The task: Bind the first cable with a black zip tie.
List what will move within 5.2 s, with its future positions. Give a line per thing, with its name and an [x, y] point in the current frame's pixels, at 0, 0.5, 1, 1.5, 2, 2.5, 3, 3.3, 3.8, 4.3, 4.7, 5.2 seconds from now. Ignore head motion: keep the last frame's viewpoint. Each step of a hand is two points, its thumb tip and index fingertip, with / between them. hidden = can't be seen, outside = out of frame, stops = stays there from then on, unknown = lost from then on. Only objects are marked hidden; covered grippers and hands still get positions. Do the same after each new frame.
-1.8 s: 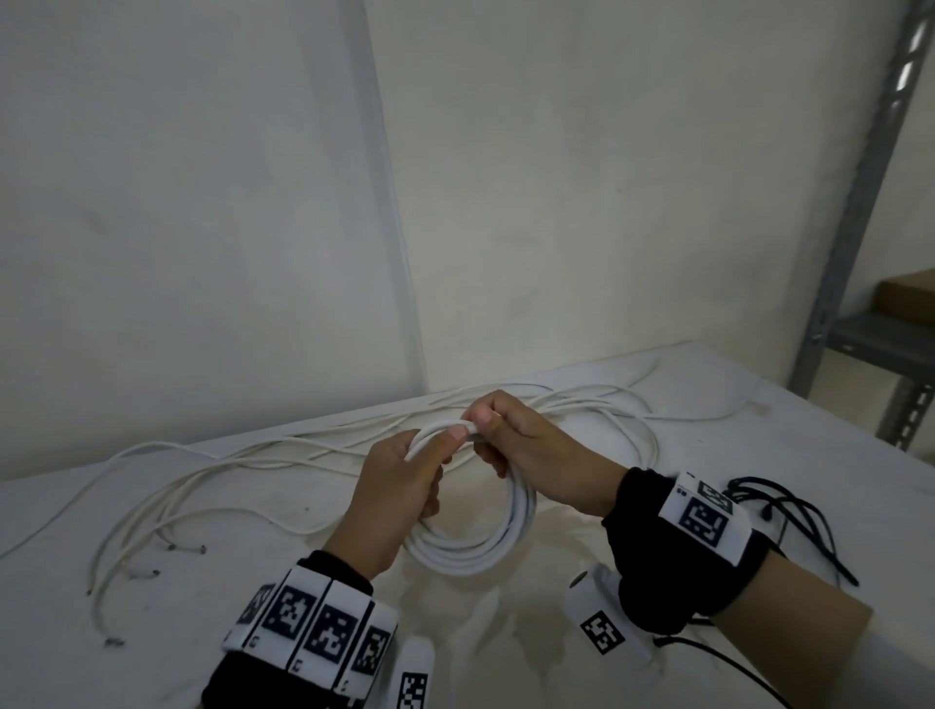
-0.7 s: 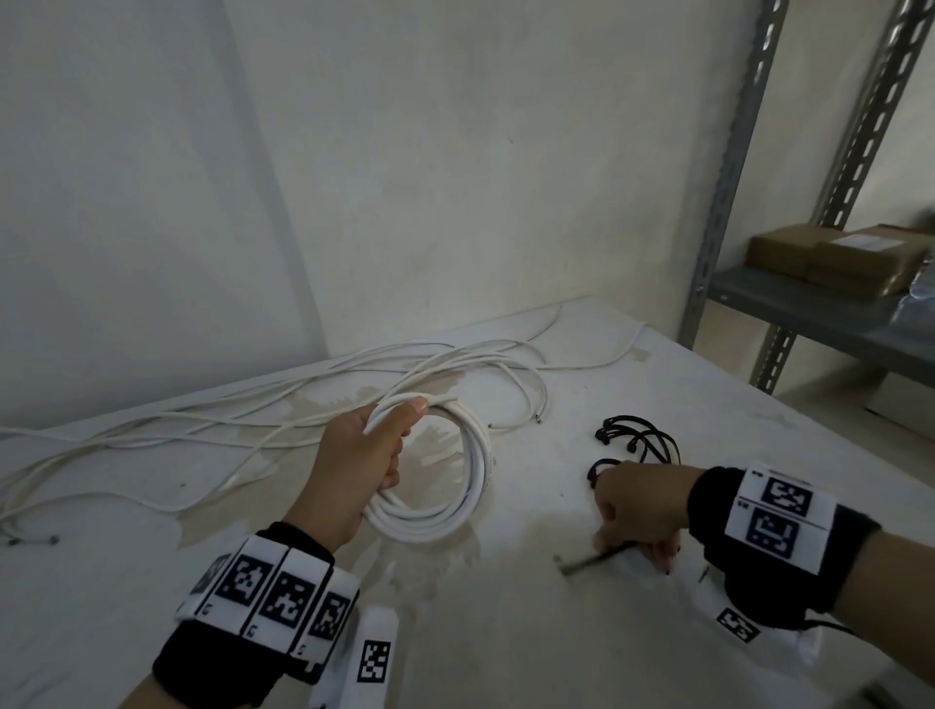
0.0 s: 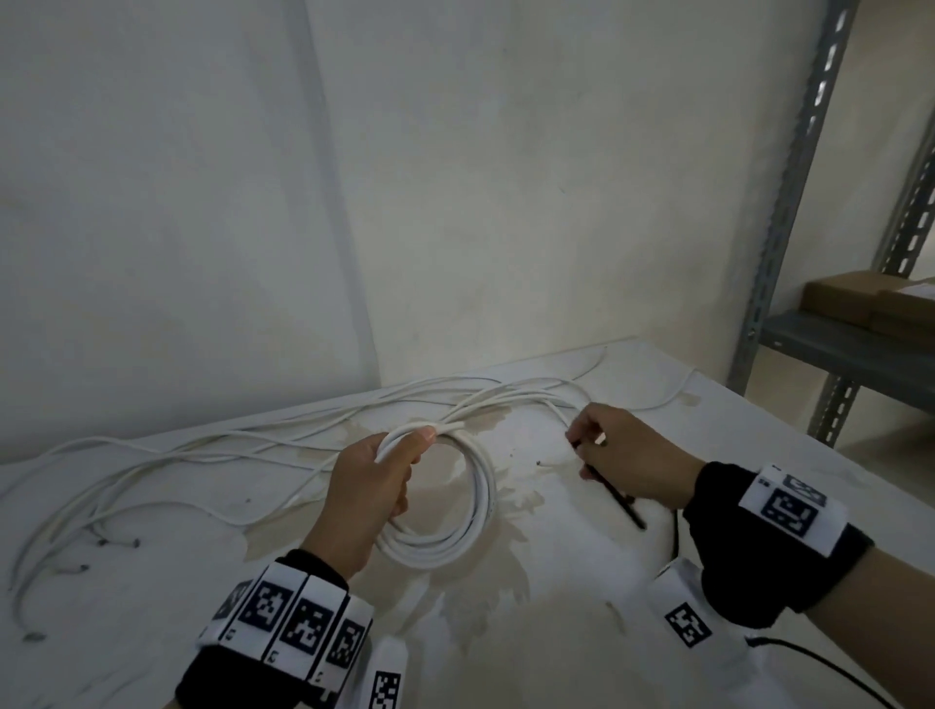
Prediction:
first white cable: [438, 497] [370, 500] [349, 508] [351, 509] [348, 517] [342, 520] [333, 525] [335, 527] [322, 516] [310, 515] [320, 535] [333, 533]
black zip tie: [608, 487] [416, 443] [362, 482] [344, 477] [332, 457] [328, 459] [320, 466] [323, 466] [300, 432] [284, 422] [307, 442] [328, 439]
left hand: [428, 428]/[417, 459] [358, 432]/[350, 464] [336, 441]/[318, 423] [332, 444]/[344, 438] [329, 440]/[332, 457] [313, 443]/[326, 459] [297, 424]/[316, 459] [307, 432]/[325, 459] [302, 424]/[323, 446] [289, 424]/[310, 436] [302, 437]/[325, 446] [322, 435]/[338, 445]
right hand: [581, 439]/[570, 441] [432, 439]/[420, 451] [375, 483]/[383, 468] [362, 479]/[341, 473] [332, 454]/[335, 479] [325, 443]/[334, 477] [314, 450]/[321, 482] [311, 437]/[317, 475] [303, 433]/[302, 466] [287, 440]/[281, 463] [291, 411]/[285, 429] [313, 407]/[318, 428]

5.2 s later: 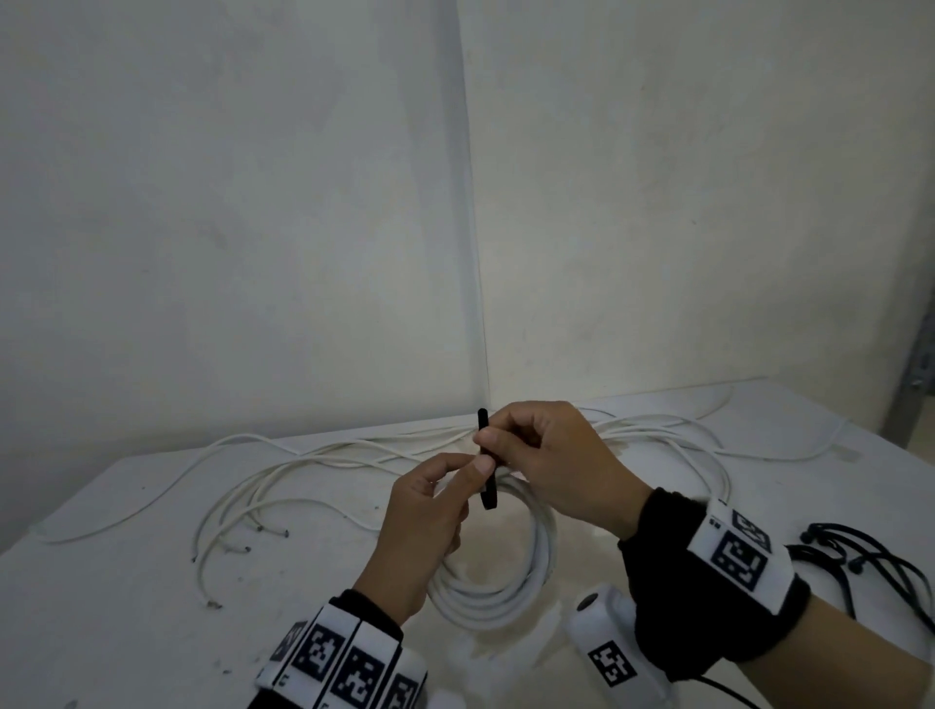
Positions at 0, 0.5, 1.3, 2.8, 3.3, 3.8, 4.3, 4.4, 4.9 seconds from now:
first white cable: [491, 553] [494, 549] [472, 549] [435, 512] [423, 518] [413, 503] [406, 513] [400, 515] [319, 538]
black zip tie: [486, 460] [489, 438] [473, 426] [443, 403] [431, 405] [420, 390] [412, 401] [415, 407] [344, 438]
left hand: [481, 456]/[494, 467] [484, 447]/[497, 470] [470, 445]/[482, 468] [373, 419]/[395, 480] [360, 423]/[379, 489] [333, 425]/[395, 474] [340, 435]/[387, 483] [343, 449]/[381, 491] [272, 483]/[282, 515]
right hand: [476, 428]/[478, 449] [473, 423]/[490, 443] [460, 407]/[478, 425] [458, 412]/[441, 459] [443, 417]/[432, 467] [440, 395]/[426, 451] [435, 407]/[421, 461] [433, 412]/[416, 467] [364, 448]/[342, 481]

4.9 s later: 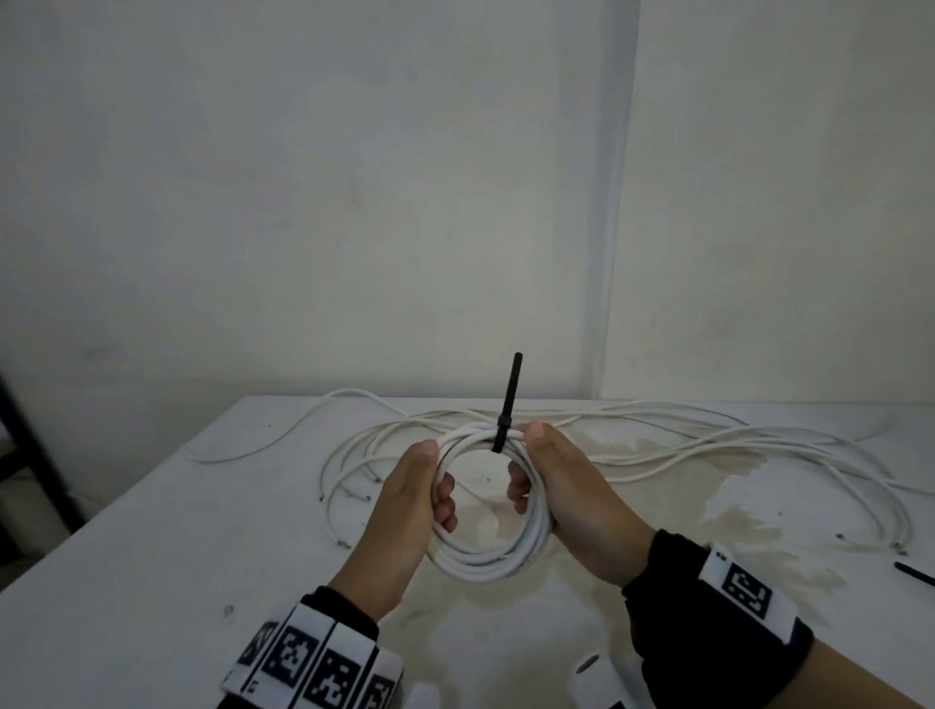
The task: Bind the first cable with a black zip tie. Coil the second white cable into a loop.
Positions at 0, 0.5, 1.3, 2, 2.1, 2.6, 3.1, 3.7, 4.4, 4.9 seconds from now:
first white cable: [489, 503] [356, 481] [270, 478] [274, 481] [272, 477] stops
black zip tie: [508, 405] [379, 407] [292, 432] [297, 437] stops
second white cable: [489, 501] [489, 501] [489, 501] [489, 501] [489, 501] [492, 428] [570, 368] [807, 392] outside [857, 463]
left hand: [432, 440]/[443, 472] [326, 433]/[330, 442] [255, 438]/[241, 458] [270, 456]/[249, 442] [283, 444]/[266, 431] [325, 495]/[319, 487] [372, 392]/[384, 406] [564, 406]/[574, 447] [634, 405]/[652, 428] [626, 408]/[630, 429]
right hand: [525, 419]/[502, 449] [388, 434]/[371, 417] [384, 429]/[389, 426] [492, 426]/[498, 422] [500, 439]/[507, 436] [518, 497]/[534, 491] [572, 428]/[570, 435] [596, 426]/[597, 428] [650, 395]/[659, 426] [632, 399]/[633, 428]

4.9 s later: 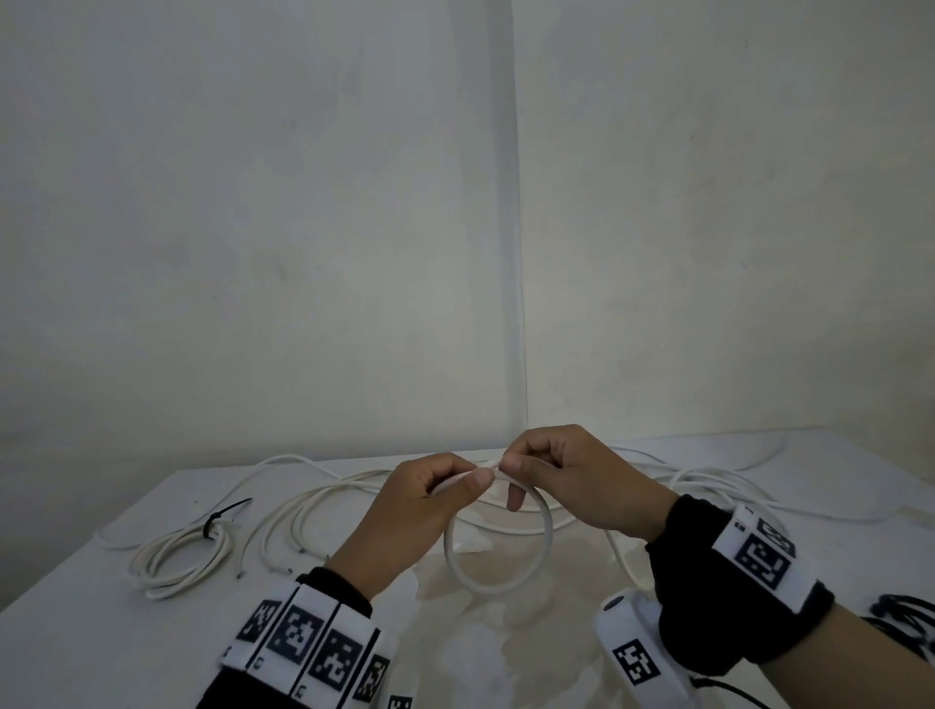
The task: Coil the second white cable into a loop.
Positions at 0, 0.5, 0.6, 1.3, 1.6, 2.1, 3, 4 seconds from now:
second white cable: [498, 532] [516, 527] [519, 520] [523, 519] [516, 521] [503, 511] [504, 524] [508, 526]
left hand: [491, 467]/[495, 486] [483, 463]/[493, 485] [459, 465]/[479, 489] [494, 503]/[480, 495] [506, 504]/[491, 501] [459, 479]/[460, 471] [470, 490]/[494, 523] [476, 479]/[488, 519]
right hand: [498, 457]/[498, 484] [501, 451]/[509, 486] [514, 448]/[522, 482] [519, 448]/[529, 479] [516, 446]/[527, 479] [517, 454]/[529, 489] [520, 463]/[518, 486] [507, 456]/[509, 481]

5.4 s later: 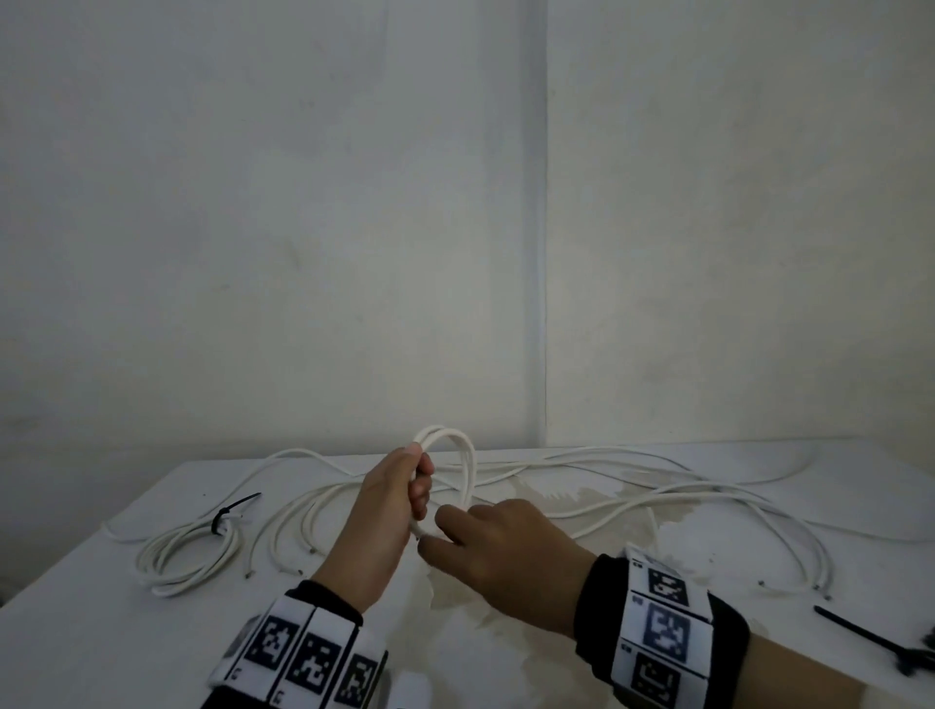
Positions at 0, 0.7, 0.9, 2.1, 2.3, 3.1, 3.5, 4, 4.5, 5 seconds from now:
second white cable: [444, 482] [484, 496] [487, 560] [491, 546] [499, 536] [484, 518] [492, 539] [505, 534] [466, 521] [367, 467]
left hand: [417, 449]/[432, 473] [462, 476]/[475, 507] [489, 513]/[497, 537] [468, 492]/[455, 530] [465, 472]/[483, 504] [443, 469]/[451, 513] [452, 462]/[473, 513] [464, 475]/[478, 516] [421, 461]/[432, 499] [312, 433]/[327, 462]
right hand: [457, 541]/[437, 535] [455, 560]/[455, 566] [457, 548]/[467, 531] [485, 462]/[507, 511] [492, 453]/[510, 504] [499, 447]/[505, 495] [491, 451]/[506, 500] [499, 444]/[514, 490] [534, 449]/[533, 489] [533, 476]/[517, 462]

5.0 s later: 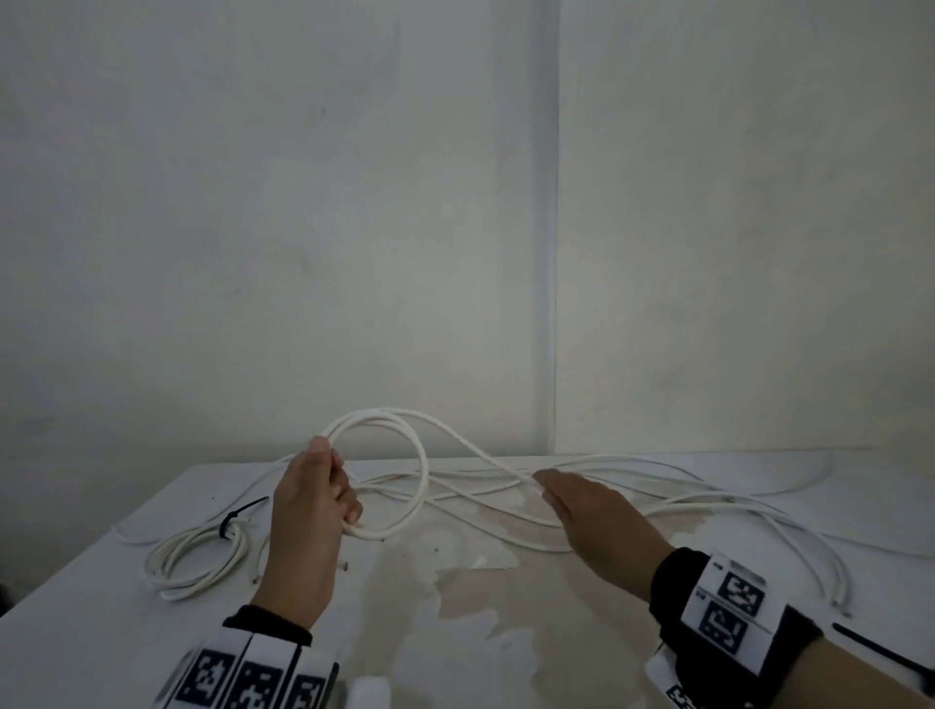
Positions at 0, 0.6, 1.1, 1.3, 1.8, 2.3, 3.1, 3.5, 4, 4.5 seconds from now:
second white cable: [377, 474] [436, 498] [440, 499] [484, 518] [525, 596] [519, 591] [506, 576] [507, 578] [511, 590] [563, 583]
left hand: [323, 439]/[337, 468] [408, 456]/[424, 487] [421, 461]/[432, 492] [464, 497]/[472, 530] [483, 492]/[514, 564] [498, 484]/[510, 548] [490, 484]/[481, 540] [490, 481]/[485, 539] [503, 502]/[511, 544] [550, 503]/[563, 523]
right hand: [543, 485]/[527, 470] [466, 599]/[491, 614] [512, 637]/[525, 610] [462, 596]/[493, 580] [482, 529]/[521, 518] [511, 487]/[525, 506] [514, 488]/[518, 516] [513, 527]/[513, 534] [519, 547]/[533, 572] [567, 531]/[565, 543]

